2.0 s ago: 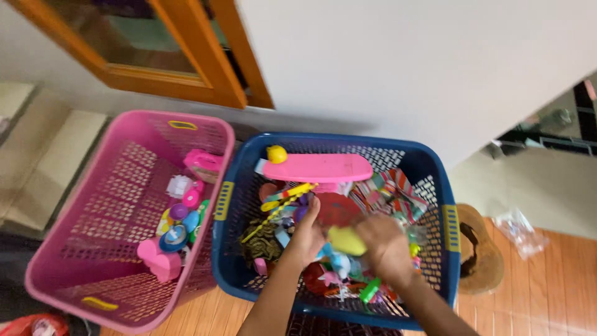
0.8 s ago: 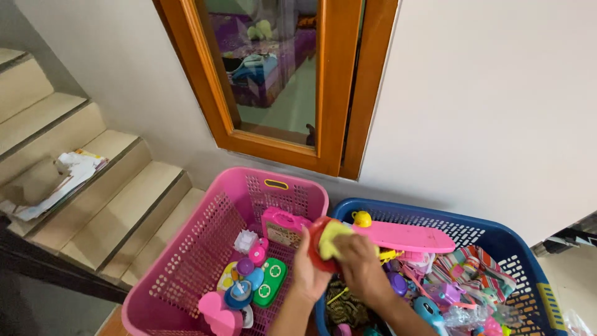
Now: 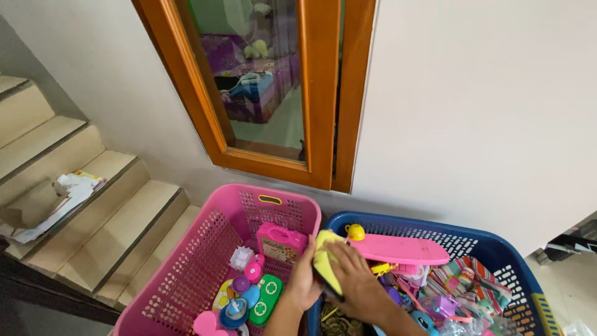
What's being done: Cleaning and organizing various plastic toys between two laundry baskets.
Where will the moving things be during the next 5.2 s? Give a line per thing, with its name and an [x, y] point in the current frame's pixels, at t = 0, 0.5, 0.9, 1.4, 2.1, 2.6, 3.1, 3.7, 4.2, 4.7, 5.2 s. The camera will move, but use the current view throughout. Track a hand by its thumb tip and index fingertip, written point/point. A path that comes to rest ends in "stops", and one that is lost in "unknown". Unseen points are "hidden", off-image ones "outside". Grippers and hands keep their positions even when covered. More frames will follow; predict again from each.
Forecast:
yellow and black cleaning cloth: [326, 261] [397, 231] [351, 235] [301, 239] [270, 244] [321, 263] [393, 273] [443, 275] [444, 271] [461, 267] [405, 236]
small red toy plate: [340, 250] [368, 256] hidden hidden [287, 274] [248, 273] [272, 307] stops
pink toy keyboard: [398, 249] [398, 249] [398, 249] [398, 249] [398, 249] [398, 249] [398, 249] [398, 249] [404, 230] [404, 238] [406, 272]
left hand: [309, 238]/[334, 236] [358, 259]/[366, 255] [353, 263]/[357, 255] [319, 277]/[323, 267] [264, 286]/[270, 274] [238, 276]/[235, 269] [317, 247]/[316, 240] [372, 239]/[379, 228] [368, 236]/[376, 220] [379, 248]/[371, 242] [379, 284]/[377, 278]
right hand: [328, 293]/[324, 253] [384, 233]/[386, 231] [348, 254]/[355, 225] [301, 253]/[303, 229] [273, 241]/[277, 237] [331, 249]/[326, 258] [390, 275]/[398, 270] [437, 299]/[438, 268] [441, 297]/[440, 264] [469, 269]/[463, 269] [401, 245]/[397, 228]

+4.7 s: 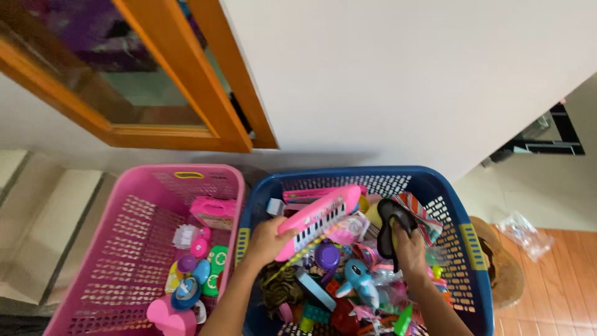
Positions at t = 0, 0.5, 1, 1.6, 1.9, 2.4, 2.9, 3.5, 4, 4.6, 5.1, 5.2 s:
yellow and black cleaning cloth: [390, 224] [316, 221] [278, 245] [313, 205] [285, 248] [288, 234] [305, 212] [366, 175] [376, 193] [303, 207] [271, 235] [307, 193]
pink toy keyboard: [317, 221] [314, 263] [310, 249] [307, 253] [301, 231] [310, 228] [312, 233] [330, 262] [324, 252] [307, 239] [302, 226] [297, 237]
left hand: [297, 232]/[291, 225] [291, 280]/[292, 271] [276, 285]/[281, 270] [278, 277]/[285, 266] [272, 265]/[280, 257] [280, 262]/[286, 256] [281, 266]/[289, 255] [291, 283]/[307, 273] [237, 253]/[284, 249] [256, 259]/[271, 240] [248, 257]/[262, 238] [246, 261]/[262, 245]
right hand: [397, 226]/[393, 225] [313, 231]/[306, 214] [289, 270]/[269, 243] [320, 234]/[314, 211] [286, 290]/[279, 254] [285, 267]/[293, 229] [309, 237]/[318, 206] [369, 174]/[364, 171] [380, 183]/[384, 187] [305, 231]/[310, 207] [281, 261]/[269, 229] [308, 216]/[311, 190]

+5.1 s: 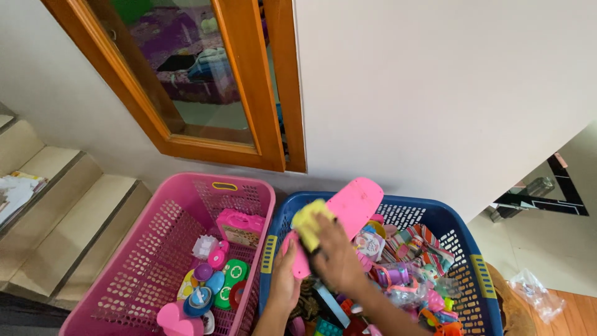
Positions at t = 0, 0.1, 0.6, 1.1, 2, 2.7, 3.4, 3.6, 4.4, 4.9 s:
yellow and black cleaning cloth: [311, 225] [342, 196] [304, 203] [280, 185] [250, 219] [292, 206] [384, 235] [385, 235] [392, 240] [384, 230]
pink toy keyboard: [335, 225] [330, 233] [310, 228] [228, 216] [228, 219] [224, 227] stops
left hand: [288, 243]/[299, 231] [286, 245]/[298, 236] [265, 252]/[270, 241] [175, 250]/[183, 248] [178, 259]/[188, 259] [249, 224]/[254, 218] [323, 221]/[324, 215] [326, 219]/[325, 217] [326, 235]/[325, 229] [318, 237]/[313, 233]
right hand: [316, 249]/[310, 220] [341, 217]/[346, 194] [311, 228]/[308, 201] [268, 190]/[273, 189] [245, 220]/[252, 212] [290, 206]/[292, 209] [382, 245]/[386, 226] [383, 245]/[387, 225] [388, 239]/[398, 223] [381, 231]/[386, 216]

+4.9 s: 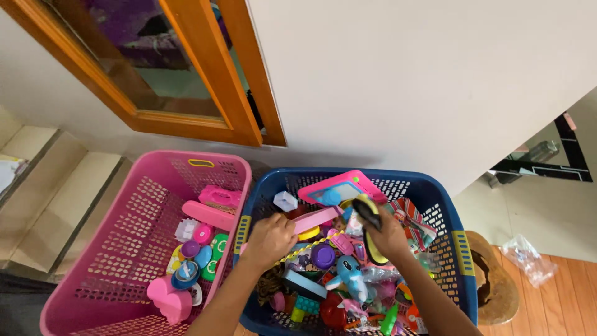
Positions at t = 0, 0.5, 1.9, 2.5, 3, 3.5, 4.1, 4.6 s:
yellow and black cleaning cloth: [368, 222] [366, 213] [324, 230] [322, 225] [315, 229] [316, 223] [339, 205] [319, 267]
light pink plastic tray: [303, 224] [304, 257] [368, 239] [360, 227] [354, 225] [357, 228] [358, 235] [349, 226]
left hand: [295, 234]/[288, 231] [268, 225]/[262, 222] [312, 240]/[315, 229] [310, 233]/[317, 230] [303, 234]/[313, 234] [305, 233]/[312, 228] [309, 238]/[314, 230] [297, 225]/[304, 220]
right hand: [364, 224]/[371, 207] [355, 210]/[352, 215] [321, 239]/[326, 213] [322, 237]/[322, 214] [314, 239]/[318, 219] [314, 238]/[320, 215] [330, 214]/[338, 196] [329, 290]/[318, 256]

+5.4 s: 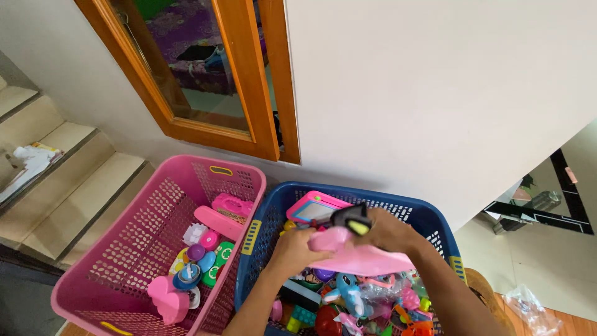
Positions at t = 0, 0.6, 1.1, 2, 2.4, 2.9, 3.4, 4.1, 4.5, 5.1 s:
yellow and black cleaning cloth: [352, 219] [365, 199] [365, 201] [330, 229] [395, 195] [346, 195] [370, 192] [366, 207] [369, 198] [368, 196]
light pink plastic tray: [359, 255] [341, 231] [352, 251] [361, 244] [352, 243] [329, 237] [340, 251] [343, 231] [347, 229] [352, 240]
left hand: [332, 260]/[318, 237] [300, 220]/[321, 212] [314, 228]/[329, 223] [308, 230]/[321, 224] [300, 228]/[310, 224] [340, 226]/[331, 224] [339, 231]/[338, 222] [310, 220]/[320, 218] [308, 214]/[318, 213] [312, 223]/[322, 225]
right hand: [352, 248]/[352, 235] [365, 203]/[382, 195] [355, 207]/[366, 190] [324, 234]/[334, 210] [390, 191]/[397, 208] [344, 200]/[352, 188] [363, 191]/[366, 193] [359, 218]/[375, 194] [362, 206]/[379, 183] [370, 189]/[371, 180]

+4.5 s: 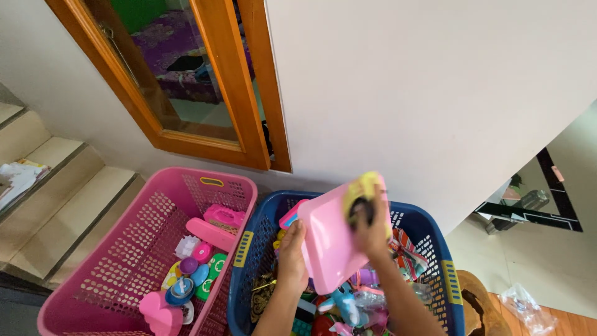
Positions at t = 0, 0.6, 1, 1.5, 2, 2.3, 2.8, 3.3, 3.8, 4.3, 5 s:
yellow and black cleaning cloth: [363, 203] [361, 201] [339, 211] [363, 226] [398, 220] [337, 234] [331, 234] [335, 230] [308, 230] [227, 219] [218, 252]
light pink plastic tray: [341, 234] [347, 245] [357, 248] [337, 218] [346, 224] [345, 218] [356, 223] [326, 212] [287, 226] [200, 223] [158, 226]
left hand: [302, 222]/[312, 219] [306, 230]/[316, 231] [307, 231]/[315, 220] [337, 233]/[333, 238] [309, 244]/[310, 234] [315, 246]/[317, 226] [319, 278]/[315, 241] [302, 255]/[303, 224] [255, 249]/[263, 235] [169, 260]/[170, 245] [137, 253]/[136, 245]
right hand: [356, 211]/[372, 187] [362, 194]/[363, 185] [329, 210]/[337, 195] [365, 219]/[344, 220] [381, 220]/[384, 232] [343, 239]/[340, 232] [327, 254]/[325, 223] [328, 249]/[338, 225] [306, 236]/[314, 223] [219, 218]/[224, 215] [208, 246]/[221, 235]

